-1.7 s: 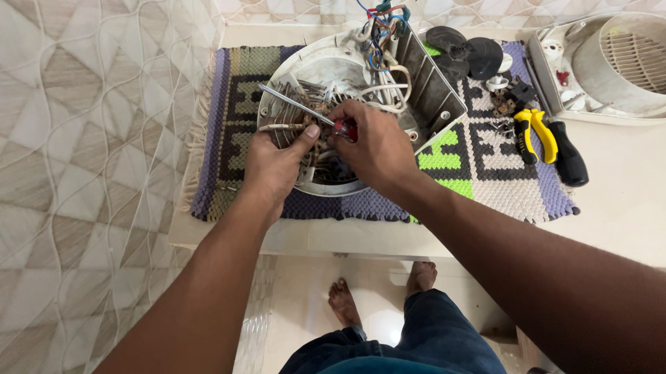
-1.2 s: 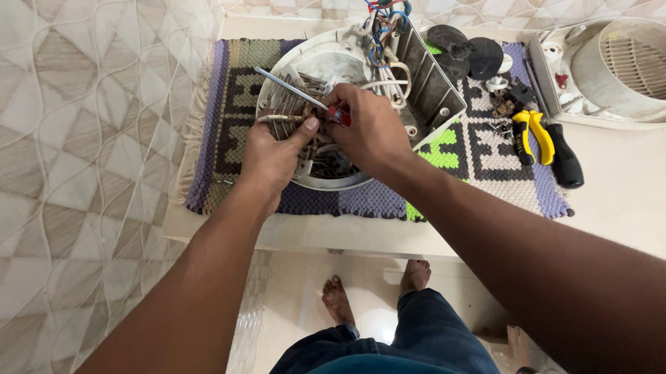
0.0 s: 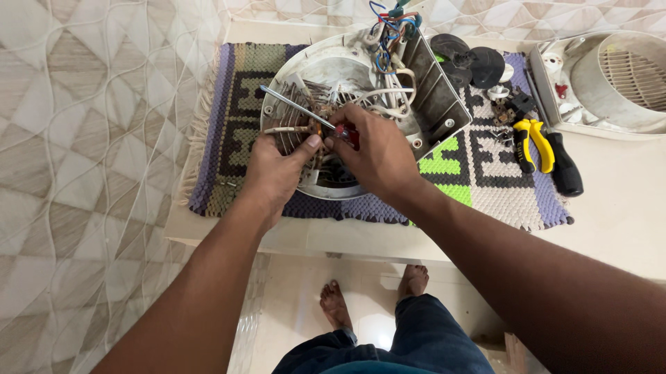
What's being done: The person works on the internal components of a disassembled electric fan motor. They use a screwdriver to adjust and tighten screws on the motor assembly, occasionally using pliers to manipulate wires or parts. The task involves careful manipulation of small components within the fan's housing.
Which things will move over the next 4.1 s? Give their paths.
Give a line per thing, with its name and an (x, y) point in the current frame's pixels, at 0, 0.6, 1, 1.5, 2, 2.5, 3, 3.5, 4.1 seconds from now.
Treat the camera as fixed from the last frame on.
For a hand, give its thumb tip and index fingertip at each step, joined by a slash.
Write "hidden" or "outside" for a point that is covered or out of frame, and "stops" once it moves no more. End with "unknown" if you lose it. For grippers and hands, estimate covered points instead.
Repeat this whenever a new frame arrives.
red-handled screwdriver: (330, 126) (332, 121) (331, 118) (335, 117) (328, 127) (331, 126) (377, 93) (411, 155) (396, 147)
left hand: (318, 141)/(316, 138) (319, 140)/(317, 135) (318, 139)/(317, 135) (317, 140)/(315, 137) (316, 139)/(315, 135) (317, 140)/(316, 135) (326, 150)/(317, 136) (325, 144)/(293, 126) (326, 145)/(286, 121)
right hand: (328, 141)/(338, 124) (332, 137)/(340, 121) (329, 136)/(339, 119) (334, 131)/(341, 119) (332, 144)/(335, 124) (326, 141)/(334, 125) (392, 103)/(388, 99) (427, 168)/(423, 147) (406, 160)/(407, 139)

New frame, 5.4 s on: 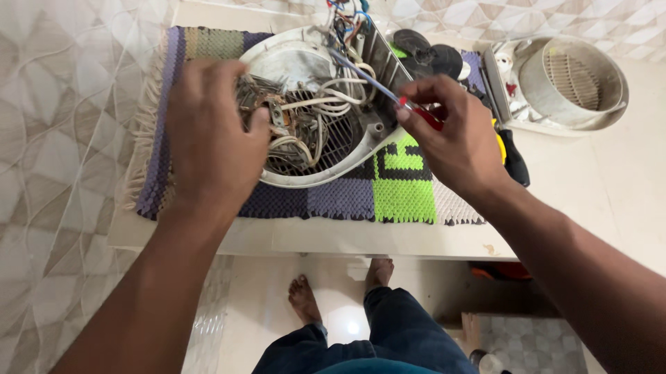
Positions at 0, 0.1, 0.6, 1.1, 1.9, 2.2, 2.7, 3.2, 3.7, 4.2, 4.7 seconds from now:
red-handled screwdriver: (393, 98) (390, 97) (389, 112) (384, 115) (379, 123) (415, 81) (362, 56) (355, 59) (381, 108) (373, 100) (355, 72)
white plastic fan housing with wires: (317, 102) (317, 102) (317, 102) (317, 102) (317, 102) (317, 102) (317, 102) (317, 102) (295, 104) (302, 105) (302, 100)
fan motor with heating coil assembly: (275, 114) (289, 120) (301, 111) (295, 104) (281, 96) (282, 97) (307, 100) (325, 95) (332, 113) (330, 112) (320, 104)
left hand: (263, 113)/(240, 69) (308, 144)/(308, 109) (304, 150)/(304, 128) (306, 139)/(303, 121) (240, 130)/(237, 122) (232, 109)/(220, 99) (300, 77)/(284, 76) (288, 75)/(291, 73) (286, 156)/(283, 135) (289, 161)/(288, 153) (285, 165)/(297, 165)
right hand: (401, 113)/(407, 95) (395, 116)/(404, 100) (397, 122)/(400, 116) (402, 121)/(393, 122) (387, 134)/(387, 127) (407, 105)/(411, 81) (338, 73)/(336, 66) (340, 80)/(348, 75) (361, 130)/(362, 118) (358, 125)/(363, 114) (338, 96)/(346, 91)

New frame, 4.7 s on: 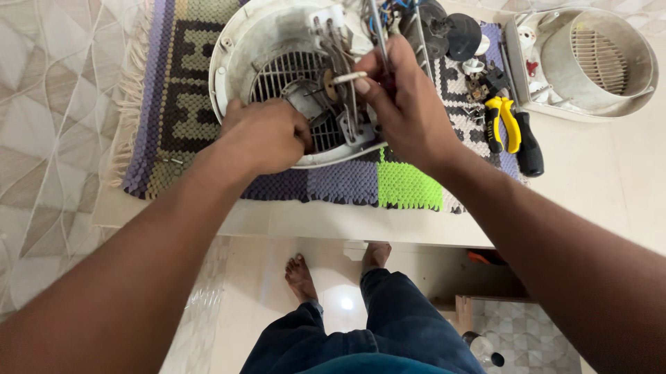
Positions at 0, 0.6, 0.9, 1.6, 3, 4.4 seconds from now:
red-handled screwdriver: (382, 50) (432, 29) (514, 71) (350, 149) (488, 48) (341, 68)
white plastic fan housing with wires: (315, 78) (315, 71) (322, 67) (338, 43) (335, 77) (338, 63)
fan motor with heating coil assembly: (335, 83) (292, 97) (295, 92) (252, 13) (304, 104) (319, 105)
left hand: (292, 149)/(304, 149) (232, 95)/(195, 81) (226, 96)/(244, 102) (222, 18)/(257, 27) (240, 118)/(252, 106) (345, 123)/(296, 73)
right hand: (360, 77)/(368, 72) (394, 37)/(389, 36) (493, 69)/(475, 76) (351, 152)/(341, 138) (448, 62)/(455, 60) (334, 93)/(330, 82)

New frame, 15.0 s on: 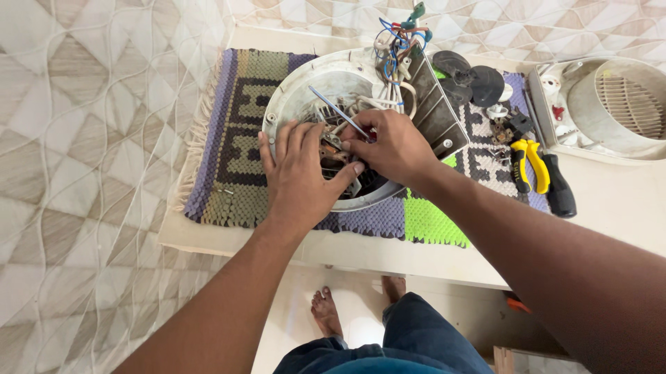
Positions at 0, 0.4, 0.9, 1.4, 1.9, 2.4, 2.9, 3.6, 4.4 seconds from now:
red-handled screwdriver: (359, 129) (360, 129) (359, 129) (359, 129) (357, 127) (360, 127) (362, 92) (374, 95) (367, 96)
right hand: (349, 145)/(350, 141) (344, 146)/(351, 140) (341, 142)/(356, 139) (348, 144)/(349, 138) (342, 134)/(354, 133) (347, 144)/(351, 138) (371, 100)/(361, 106) (382, 96)/(375, 89) (374, 95)/(363, 91)

